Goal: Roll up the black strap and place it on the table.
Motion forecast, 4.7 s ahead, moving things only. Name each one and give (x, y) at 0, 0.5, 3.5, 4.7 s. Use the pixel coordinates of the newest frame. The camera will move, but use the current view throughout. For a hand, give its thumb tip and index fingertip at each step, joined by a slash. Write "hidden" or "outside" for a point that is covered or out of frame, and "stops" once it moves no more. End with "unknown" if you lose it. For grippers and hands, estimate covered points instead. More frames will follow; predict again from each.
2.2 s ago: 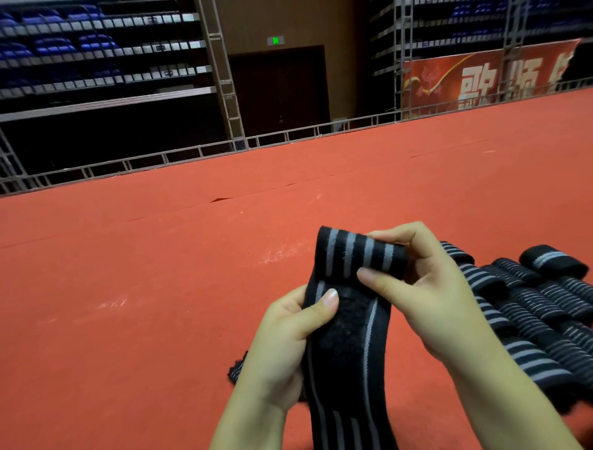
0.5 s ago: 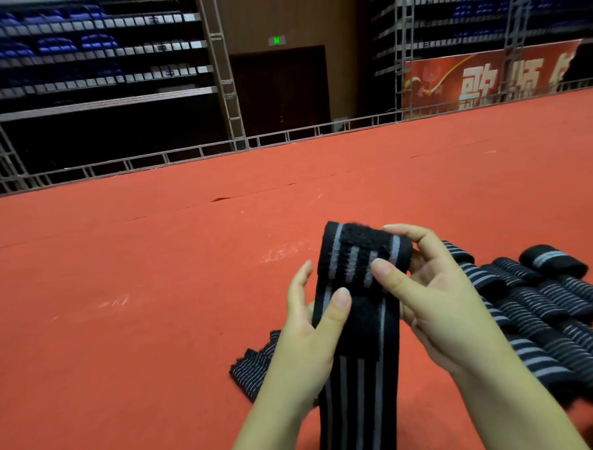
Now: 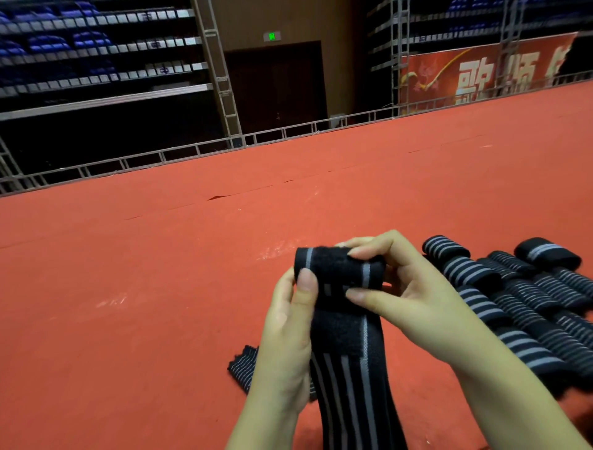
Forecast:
black strap with wide grey stripes: (341, 306) (342, 309) hidden (395, 278)
right hand: (350, 298)/(354, 266) (362, 278)/(345, 266) unknown

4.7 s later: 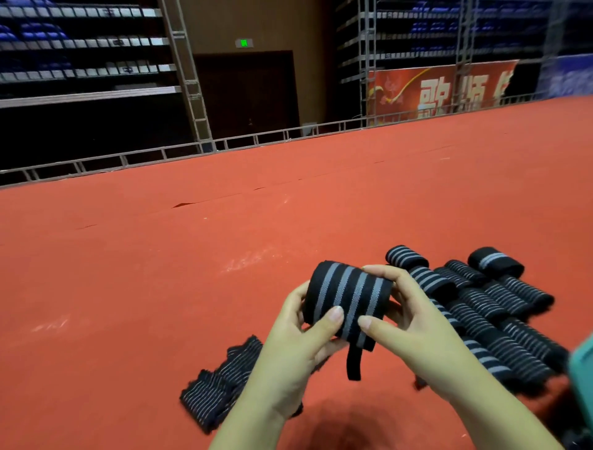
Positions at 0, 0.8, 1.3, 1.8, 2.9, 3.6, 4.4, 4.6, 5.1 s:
black strap with wide grey stripes: (347, 301) (442, 218) (433, 239) (431, 249) stops
long black strap with thin stripes: hidden hidden hidden hidden (278, 380) (284, 358) (287, 389) (292, 398) (266, 434)
left hand: (349, 307)/(330, 283) (439, 217)/(433, 204) (427, 241)/(431, 240) (428, 243)/(423, 234) (266, 403)/(248, 364) (252, 388)/(245, 377) (249, 410)/(253, 407) (275, 428)/(281, 431) (261, 408)/(257, 392)
right hand: (355, 323)/(355, 276) (447, 221)/(453, 209) (434, 238)/(442, 237) (437, 243)/(448, 247) (305, 364)/(310, 336) (338, 332)/(336, 321) (351, 360)/(349, 349) (351, 349)/(343, 347) (270, 371)/(264, 375)

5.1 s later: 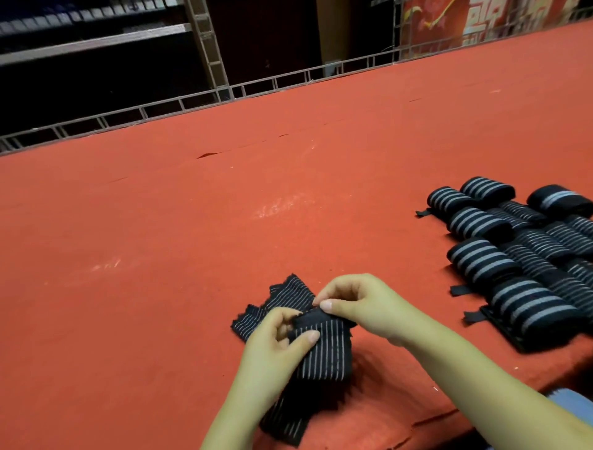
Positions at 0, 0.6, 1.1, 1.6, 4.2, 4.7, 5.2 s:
long black strap with thin stripes: (320, 357) (281, 372) (278, 377) (311, 364) (307, 378) (307, 375) (301, 321)
frayed black strap with thin stripes: (273, 305) (277, 299) (295, 278) (330, 277) (342, 326) (340, 324) (336, 232)
left hand: (313, 335)/(308, 321) (261, 327)/(260, 317) (239, 339)/(254, 330) (322, 287)/(311, 286) unknown
right hand: (320, 303)/(315, 306) (285, 283)/(288, 277) (314, 276)/(313, 273) (353, 275)/(343, 268) (352, 287)/(346, 290) (351, 294)/(353, 287) (356, 275)/(356, 269)

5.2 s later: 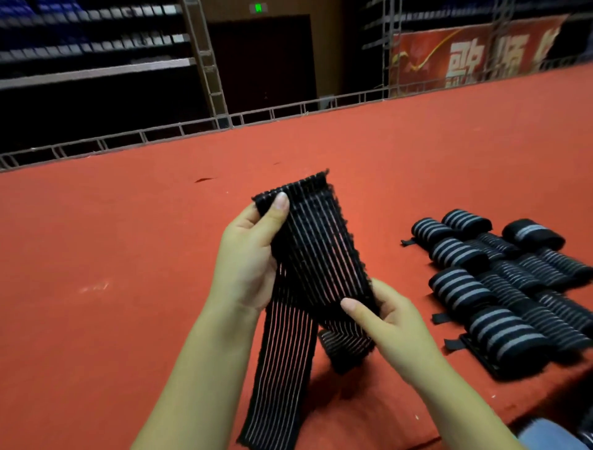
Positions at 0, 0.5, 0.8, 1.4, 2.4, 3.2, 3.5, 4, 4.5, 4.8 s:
long black strap with thin stripes: (285, 343) (314, 274) (314, 260) (316, 314) (327, 369) (326, 348) (324, 358) (329, 355) (334, 349) (330, 357)
frayed black strap with thin stripes: (320, 260) (314, 264) (312, 254) (317, 303) (328, 364) (328, 345) (325, 353) (330, 352) (335, 346) (331, 352)
left hand: (285, 199)/(298, 196) (280, 113)/(293, 107) (269, 88)/(284, 83) (308, 189)/(322, 188) (304, 281)/(330, 286) (322, 294)/(316, 269) (307, 286)/(311, 269) (312, 299)/(320, 275) (333, 290)/(316, 264) (307, 292)/(316, 277)
right hand: (339, 301)/(338, 295) (333, 304)/(317, 313) (331, 311)/(332, 322) (364, 229)/(347, 220) (333, 305)/(326, 298) (346, 291)/(336, 283) (335, 305)/(327, 294) (337, 304)/(323, 300) (340, 300)/(333, 288) (336, 315)/(323, 305)

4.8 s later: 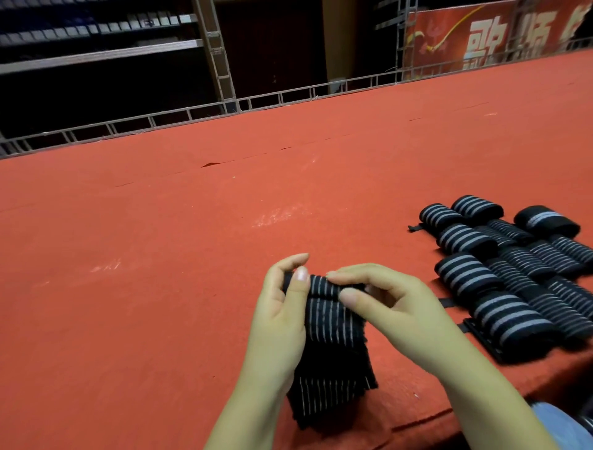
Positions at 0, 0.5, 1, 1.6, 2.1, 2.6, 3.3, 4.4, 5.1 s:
long black strap with thin stripes: (330, 334) (336, 324) (323, 327) (331, 325) (334, 320) (330, 321) (333, 323) (345, 316) (343, 318)
frayed black strap with thin stripes: (331, 329) (337, 321) (324, 327) (332, 325) (334, 320) (330, 321) (333, 323) (345, 316) (343, 318)
left hand: (309, 271)/(318, 257) (321, 275)/(313, 249) (311, 277)/(308, 254) (335, 287)/(315, 248) (321, 289)/(316, 242) (311, 283)/(318, 267) (332, 298)/(312, 246) (336, 300)/(320, 259) unknown
right hand: (337, 294)/(324, 284) (350, 280)/(338, 272) (336, 296)/(326, 274) (351, 286)/(331, 275) (344, 285)/(336, 266) (350, 259)/(318, 283) (342, 294)/(330, 264) (350, 278)/(352, 254) unknown

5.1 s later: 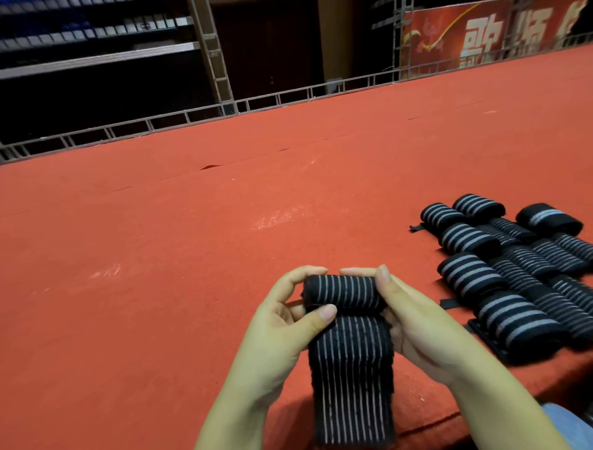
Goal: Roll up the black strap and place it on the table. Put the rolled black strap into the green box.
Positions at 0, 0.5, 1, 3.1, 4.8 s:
long black strap with thin stripes: (348, 323) (346, 324) (344, 324) (487, 328) hidden
frayed black strap with thin stripes: (348, 323) (346, 324) (344, 324) (487, 328) hidden

